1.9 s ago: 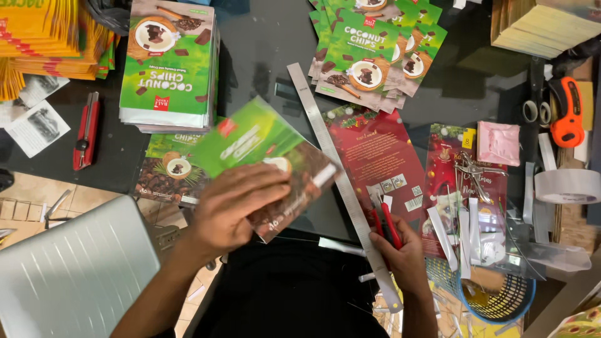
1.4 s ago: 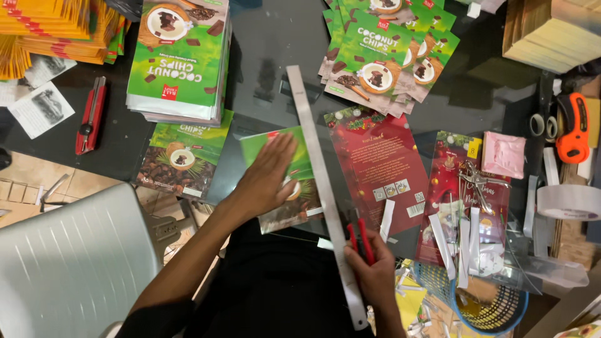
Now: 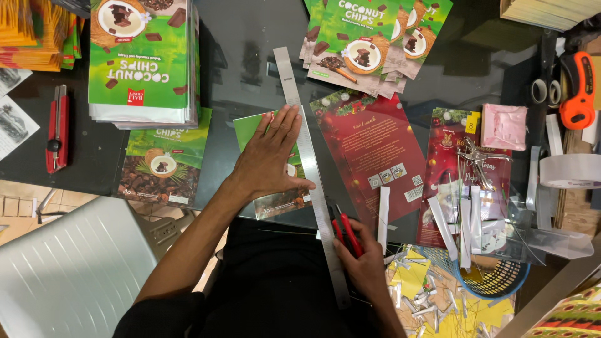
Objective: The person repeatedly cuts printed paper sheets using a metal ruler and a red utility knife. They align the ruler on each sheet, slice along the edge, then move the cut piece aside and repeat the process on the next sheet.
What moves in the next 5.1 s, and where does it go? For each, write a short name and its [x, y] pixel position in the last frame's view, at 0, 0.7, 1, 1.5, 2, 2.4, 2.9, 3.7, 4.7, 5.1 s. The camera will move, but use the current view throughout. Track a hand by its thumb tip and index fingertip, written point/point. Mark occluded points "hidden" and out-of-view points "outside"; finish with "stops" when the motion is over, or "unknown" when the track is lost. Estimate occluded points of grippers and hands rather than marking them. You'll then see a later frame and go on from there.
metal ruler: [313, 178] [312, 176] [312, 177] [313, 180] [322, 179] [317, 182] [304, 181] [301, 172] [302, 172] [316, 178]
red utility knife: [346, 232] [318, 132] [339, 182] [368, 253] [363, 220] [357, 227] [342, 233] [336, 229] [333, 247] [488, 285]
green coconut chips pouch: [273, 165] [274, 164] [274, 164] [273, 166] [266, 167] [247, 171] [248, 160] [246, 160] [247, 160] [256, 159]
left hand: [316, 191]/[302, 115] [316, 191]/[302, 118] [313, 187]/[304, 119] [307, 185]/[304, 151] [285, 186]/[276, 177] [283, 187]/[270, 190] [305, 176]/[297, 128] [307, 182]/[295, 121] [306, 183]/[295, 119] [384, 244]/[368, 174]
right hand: [335, 242]/[344, 222] [313, 150]/[305, 110] [327, 208]/[323, 169] [355, 262]/[360, 241] [349, 235]/[357, 212] [340, 239]/[350, 223] [326, 242]/[337, 224] [324, 239]/[335, 217] [331, 264]/[330, 232] [460, 279]/[481, 271]

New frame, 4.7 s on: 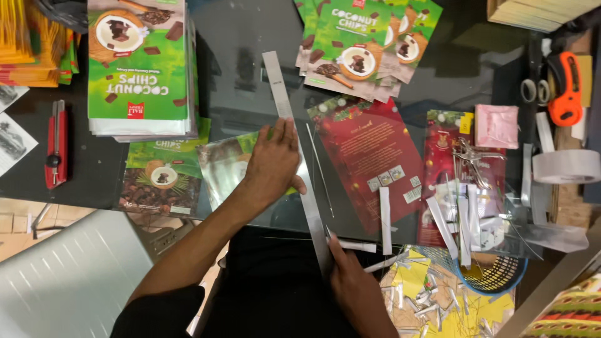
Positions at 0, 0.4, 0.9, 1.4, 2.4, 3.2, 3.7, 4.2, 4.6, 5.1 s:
metal ruler: [302, 178] [316, 184] [315, 193] [337, 187] [334, 181] [342, 180] [318, 180] [314, 174] [314, 172] [317, 177]
red utility knife: [336, 252] [489, 283] [354, 252] [387, 228] [390, 226] [399, 229] [362, 242] [360, 238] [360, 239] [332, 150]
green coconut chips pouch: [248, 169] [256, 168] [253, 176] [388, 69] [340, 22] stops
green coconut chips pouch: [138, 61] [138, 61] [138, 61] [138, 61] [135, 81] [265, 184] [270, 174] stops
left hand: [306, 189]/[293, 127] [386, 247]/[368, 178] [282, 222]/[272, 165] [336, 79]/[336, 45] [160, 150]/[157, 133] [305, 207]/[304, 182] [311, 179]/[312, 144] [325, 198]/[311, 139] stops
right hand: [335, 269]/[332, 237] [462, 278]/[482, 270] [345, 264]/[344, 248] [376, 240]/[376, 229] [376, 237]/[379, 220] [379, 247]/[385, 229] [345, 252]/[354, 233] [345, 248]/[352, 229] [345, 249]/[356, 227] [329, 171]/[332, 129]

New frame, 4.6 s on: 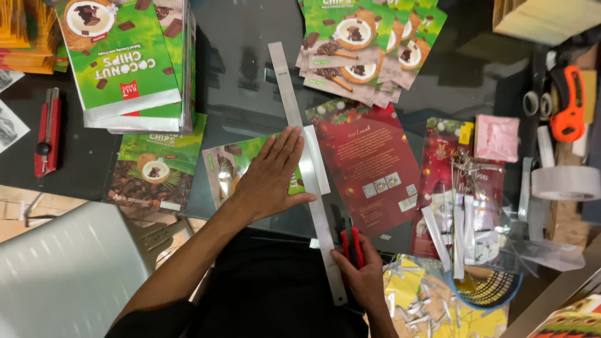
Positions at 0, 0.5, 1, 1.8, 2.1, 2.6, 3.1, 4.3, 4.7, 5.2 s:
red utility knife: [351, 244] [326, 151] [334, 193] [343, 245] [351, 237] [341, 244] [341, 239] [305, 130] [339, 198] [374, 267]
green coconut chips pouch: [263, 172] [258, 175] [262, 173] [252, 183] [264, 180] [270, 169] [270, 167] [263, 164] [264, 164] [265, 171]
left hand: [317, 200]/[304, 137] [317, 201]/[303, 140] [309, 205]/[305, 141] [291, 191]/[275, 166] [287, 182]/[284, 177] [296, 170]/[299, 128] [311, 192]/[298, 122] [309, 199]/[295, 125] [306, 196]/[296, 122] [328, 299]/[340, 304]
right hand: [335, 253]/[348, 231] [322, 172]/[327, 130] [305, 189]/[315, 147] [334, 259]/[339, 246] [337, 250]/[343, 241] [328, 253]/[336, 238] [323, 250]/[333, 235] [307, 149]/[301, 112] [321, 237]/[323, 202] [359, 278]/[368, 265]

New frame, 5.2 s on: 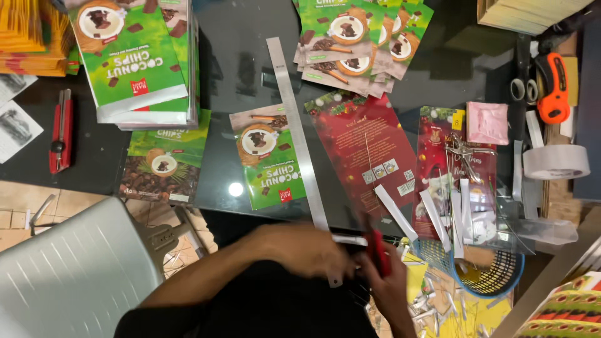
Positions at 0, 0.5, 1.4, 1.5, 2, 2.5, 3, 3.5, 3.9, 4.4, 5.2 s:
metal ruler: [304, 161] [312, 161] [310, 159] [309, 158] [310, 157] [310, 158] [310, 156] [326, 150] [309, 158] [303, 158] [303, 152]
red utility knife: [376, 248] [359, 214] [351, 223] [351, 223] [350, 173] [357, 213] [362, 248] [380, 211] [348, 224] [339, 229] [340, 226]
green coconut chips pouch: [268, 157] [256, 171] [259, 157] [258, 156] [257, 156] [259, 160] [258, 162] [263, 155] [258, 161] [269, 154] [269, 150]
left hand: [333, 274]/[344, 279] [298, 180]/[284, 175] [314, 176]/[305, 124] [314, 176]/[304, 124] [318, 179]/[304, 127] [308, 155]/[306, 126] [315, 176]/[296, 126] [223, 167]/[229, 152] [271, 170]/[273, 133] [298, 152]/[297, 116] [311, 185]/[295, 111]
right hand: [362, 258]/[370, 246] [343, 230]/[351, 213] [337, 233]/[347, 215] [337, 233]/[347, 214] [346, 185]/[354, 153] [308, 166]/[314, 130] [352, 259]/[360, 237] [366, 228]/[372, 208] [336, 238]/[344, 216] [329, 240]/[336, 221] [330, 237]/[335, 219]

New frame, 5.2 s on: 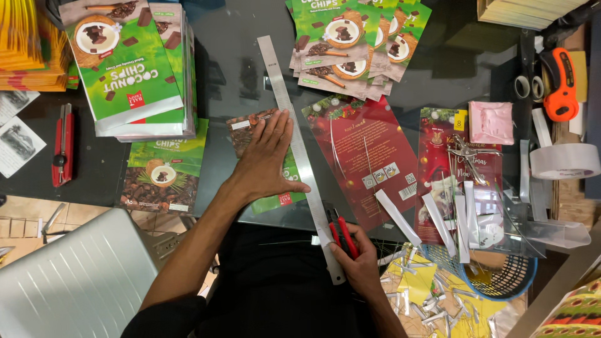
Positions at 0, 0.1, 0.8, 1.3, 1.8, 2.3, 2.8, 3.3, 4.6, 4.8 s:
metal ruler: [301, 161] [301, 160] [300, 159] [303, 157] [311, 168] [321, 158] [322, 162] [320, 161] [305, 155] [305, 154]
red utility knife: [342, 234] [341, 233] [348, 253] [354, 267] [473, 275] [379, 220] [381, 219] [380, 218] [353, 237] [352, 237]
green coconut chips pouch: [266, 161] [265, 160] [264, 159] [270, 160] [275, 164] [272, 237] [336, 58] stops
green coconut chips pouch: [121, 60] [121, 60] [121, 60] [121, 60] [121, 60] [121, 60] [121, 60] [172, 133] [263, 166] [262, 165]
left hand: [311, 193]/[293, 119] [309, 192]/[293, 119] [310, 194]/[294, 121] [313, 190]/[297, 117] [399, 291]/[384, 294] [227, 227]/[264, 215] [307, 75]/[286, 27] [221, 187]/[222, 192] [315, 182]/[302, 130] [314, 180]/[302, 131]
right hand: [331, 245]/[337, 227] [332, 245]/[336, 227] [301, 142]/[295, 111] [358, 292]/[352, 253] [450, 272]/[459, 267] [367, 233]/[371, 223] [370, 232]/[373, 224] [367, 230]/[371, 217] [341, 247]/[348, 229] [340, 247]/[348, 229]

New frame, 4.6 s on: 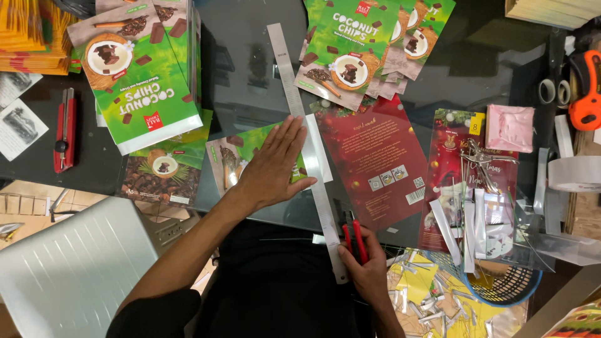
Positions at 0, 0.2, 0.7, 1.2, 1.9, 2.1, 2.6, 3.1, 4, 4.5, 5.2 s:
red utility knife: [354, 238] [353, 239] [353, 239] [354, 239] [327, 139] [314, 138] [358, 269] [358, 244] [353, 243] [353, 242] [324, 136]
green coconut chips pouch: [265, 161] [264, 161] [265, 162] [266, 161] [265, 162] [263, 161] [255, 164] [253, 153] [271, 167] stops
left hand: [317, 181]/[306, 127] [316, 179]/[306, 128] [319, 184]/[306, 127] [318, 184]/[305, 128] [319, 189]/[305, 132] [315, 186]/[305, 129] [316, 186]/[305, 125] [256, 190]/[293, 163] [312, 178]/[302, 121] [313, 181]/[302, 121] [317, 184]/[300, 124]
right hand: [341, 248]/[349, 230] [339, 248]/[349, 230] [340, 247]/[349, 229] [340, 250]/[350, 228] [326, 157]/[327, 116] [317, 153]/[311, 118] [359, 291]/[359, 256] [345, 253]/[349, 236] [340, 251]/[348, 234] [341, 252]/[347, 234] [325, 158]/[326, 119]

